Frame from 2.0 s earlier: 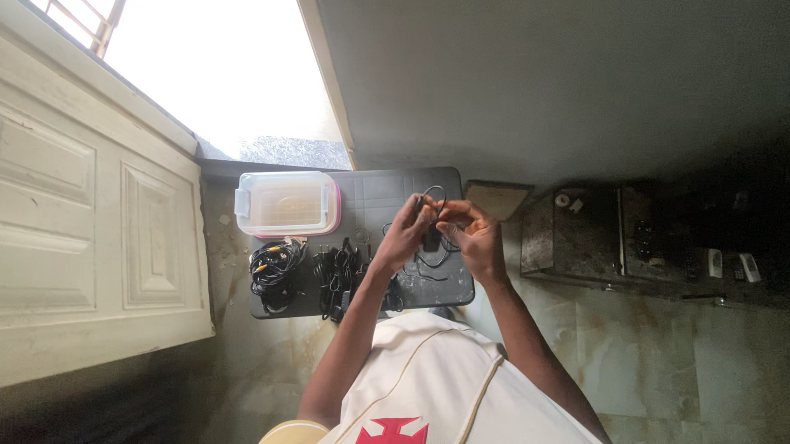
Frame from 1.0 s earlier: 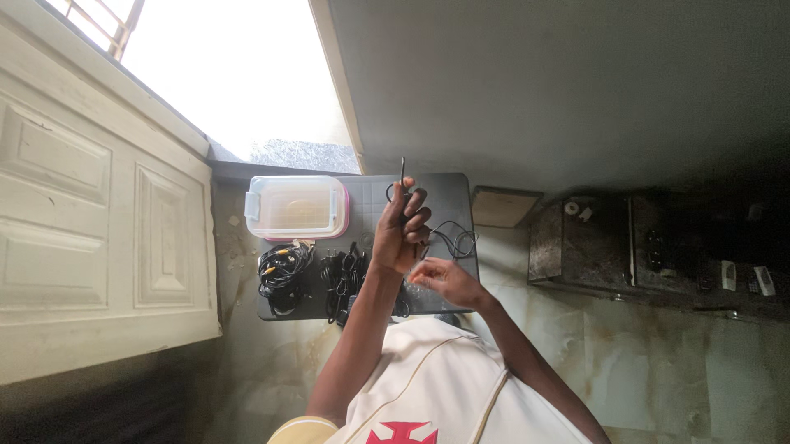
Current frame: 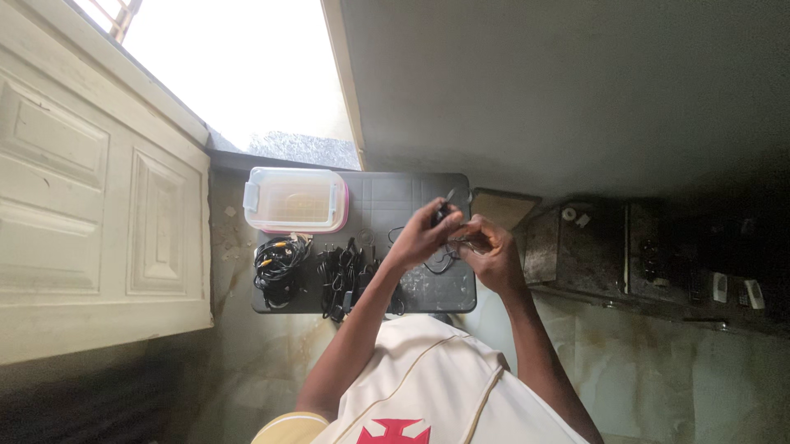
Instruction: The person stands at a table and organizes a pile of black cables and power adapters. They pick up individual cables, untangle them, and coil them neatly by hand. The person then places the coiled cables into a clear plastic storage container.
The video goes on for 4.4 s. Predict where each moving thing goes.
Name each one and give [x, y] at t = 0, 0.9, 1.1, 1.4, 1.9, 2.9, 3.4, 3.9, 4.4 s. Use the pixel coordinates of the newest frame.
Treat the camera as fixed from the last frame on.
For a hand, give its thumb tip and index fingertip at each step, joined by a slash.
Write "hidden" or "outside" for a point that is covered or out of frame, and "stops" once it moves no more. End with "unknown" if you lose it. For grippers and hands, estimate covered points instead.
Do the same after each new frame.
black power adapter with cable: [439, 224] [459, 252] [469, 247] [463, 263] [463, 245] [459, 232] [440, 217] [414, 211] [460, 228]
left hand: [456, 216]/[457, 219] [474, 263]/[472, 267] [469, 254]/[472, 265] [478, 266]/[480, 278] [469, 240]/[474, 256] [449, 210]/[466, 210] [429, 195]/[445, 202] [409, 187]/[418, 192] [444, 206]/[475, 219]
right hand: [454, 246]/[457, 237] [472, 250]/[472, 240] [478, 245]/[475, 233] [473, 250]/[475, 254] [479, 234]/[473, 229] [479, 258]/[473, 245] [478, 272]/[470, 254] [464, 291]/[454, 271] [473, 214]/[473, 206]

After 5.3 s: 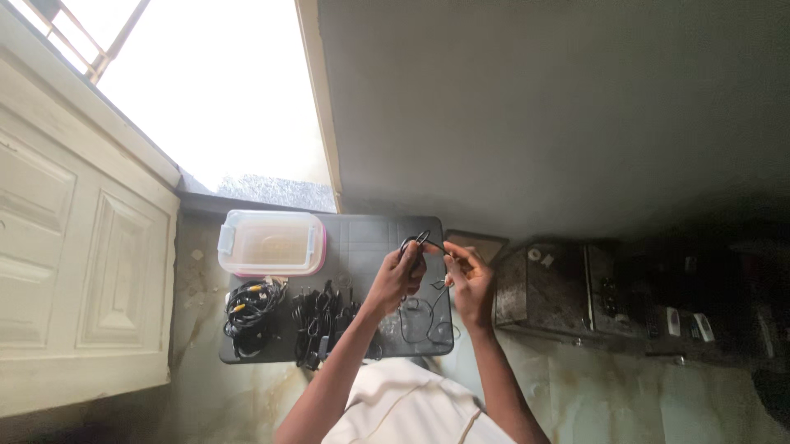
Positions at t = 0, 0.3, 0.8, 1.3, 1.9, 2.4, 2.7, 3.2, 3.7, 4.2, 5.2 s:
black power adapter with cable: [411, 257] [403, 253] [392, 259] [366, 254] [401, 258] [422, 291] [431, 290] [414, 277] [405, 265] [395, 263] [405, 260]
left hand: [412, 244]/[433, 253] [409, 243]/[426, 244] [383, 236]/[398, 244] [355, 233]/[369, 239] [409, 249]/[413, 256] [414, 259]/[436, 288] [440, 286]/[441, 300] [418, 261]/[431, 272] [400, 245]/[420, 256] [378, 239]/[399, 251] [401, 237]/[414, 251]
right hand: [446, 257]/[445, 245] [433, 268]/[431, 256] [408, 287]/[408, 264] [396, 323]/[399, 293] [405, 308]/[399, 296] [428, 272]/[430, 264] [439, 273]/[439, 268] [445, 280]/[444, 268] [428, 300]/[424, 276] [415, 301]/[413, 285] [404, 296]/[400, 285]

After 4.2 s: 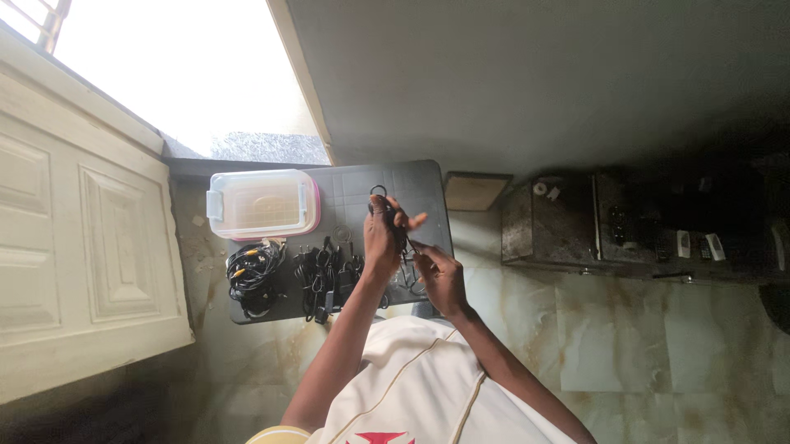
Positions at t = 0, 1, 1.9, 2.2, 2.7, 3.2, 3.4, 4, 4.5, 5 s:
black power adapter with cable: [391, 222] [401, 219] [426, 233] [413, 228] [392, 219] [391, 216] [382, 215] [359, 211] [410, 220] [419, 231]
left hand: [371, 199]/[395, 209] [395, 194]/[411, 207] [429, 227]/[442, 245] [407, 211]/[423, 221] [377, 198]/[405, 206] [370, 192]/[398, 200] [360, 192]/[387, 199] [345, 192]/[365, 193] [388, 206]/[428, 216] [434, 229]/[430, 246]
right hand: [415, 260]/[412, 243] [403, 257]/[398, 246] [435, 205]/[434, 206] [431, 219]/[429, 212] [417, 248]/[414, 222] [410, 256]/[407, 231] [399, 268]/[401, 232] [392, 278]/[388, 253] [405, 244]/[398, 234] [433, 222]/[433, 209]

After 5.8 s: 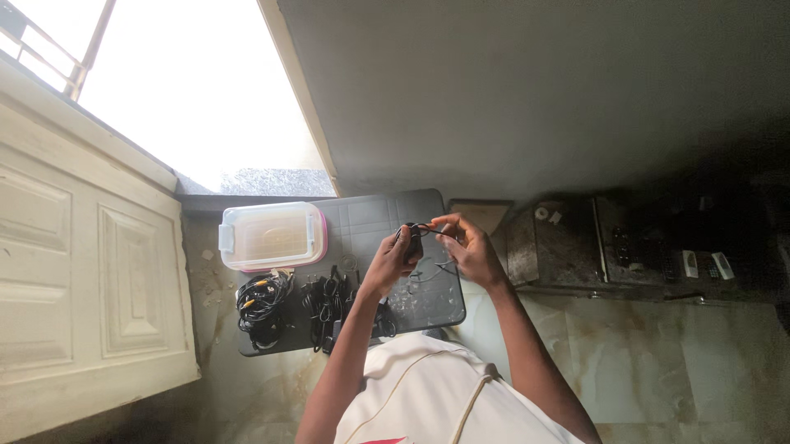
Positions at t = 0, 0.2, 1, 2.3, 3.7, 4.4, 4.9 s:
black power adapter with cable: [412, 244] [402, 241] [365, 233] [419, 246] [393, 234] [384, 237] [368, 231]
left hand: [403, 228]/[428, 229] [389, 224]/[420, 224] [335, 211]/[361, 212] [410, 221]/[428, 249] [388, 215]/[407, 208] [382, 214]/[394, 219] [369, 210]/[378, 221]
right hand: [438, 237]/[432, 224] [444, 236]/[434, 228] [445, 254]/[443, 251] [425, 239]/[419, 222] [439, 264]/[430, 269] [425, 283]/[415, 268] [401, 313]/[384, 288]

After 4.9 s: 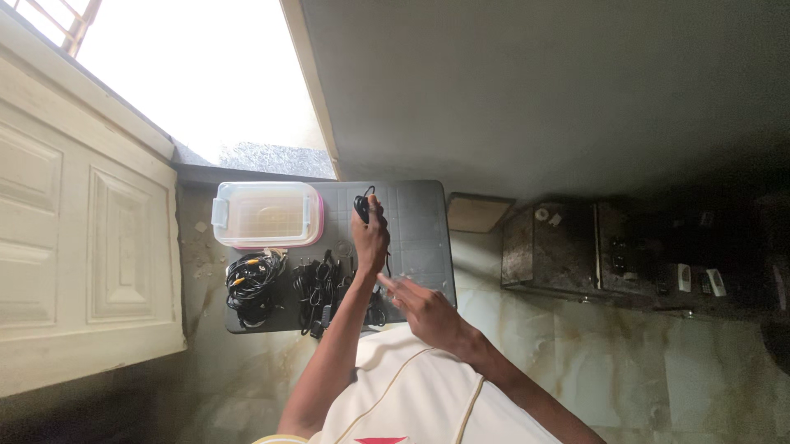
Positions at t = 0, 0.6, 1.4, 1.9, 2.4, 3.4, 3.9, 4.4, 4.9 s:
black power adapter with cable: [369, 218] [409, 258] [404, 249] [381, 231] [374, 227] [412, 265] [432, 273] [424, 258] [402, 244]
left hand: [371, 197]/[379, 209] [395, 228]/[421, 261] [404, 231]/[421, 225] [363, 206]/[382, 208] [349, 201]/[372, 202] [403, 238]/[425, 265] [442, 299]/[442, 275] [438, 277]/[431, 234] [418, 255]/[420, 232]
right hand: [396, 303]/[382, 278] [414, 244]/[410, 232] [432, 237]/[431, 234] [414, 268]/[404, 262] [412, 266]/[405, 268] [416, 261]/[420, 246] [429, 251]/[433, 250] [430, 244]/[435, 242] [441, 254]/[432, 246]

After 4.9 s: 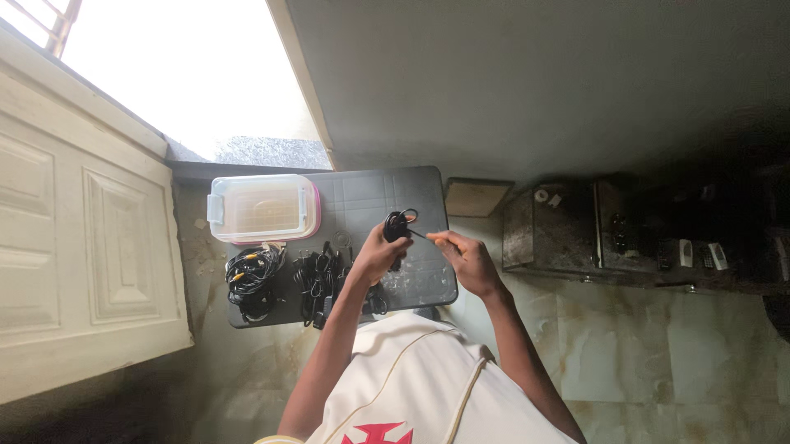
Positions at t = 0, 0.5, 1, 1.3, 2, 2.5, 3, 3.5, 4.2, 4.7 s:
black power adapter with cable: [396, 232] [398, 238] [426, 255] [408, 228] [407, 219] [414, 223] [415, 224] [417, 222] [424, 232] [431, 245]
left hand: [413, 242]/[414, 219] [405, 248]/[395, 232] [441, 278]/[435, 259] [427, 243]/[407, 222] [415, 222]/[406, 214] [418, 232]/[416, 216] [418, 231]/[406, 195] [418, 230]/[404, 193] [429, 238]/[434, 225] [436, 249]/[444, 223]
right hand: [435, 240]/[426, 233] [432, 268]/[425, 263] [441, 189]/[421, 204] [452, 199]/[435, 208] [434, 232]/[426, 221] [425, 225]/[429, 215] [426, 228]/[427, 224] [422, 227]/[421, 217] [473, 204]/[452, 208] [451, 219]/[446, 225]

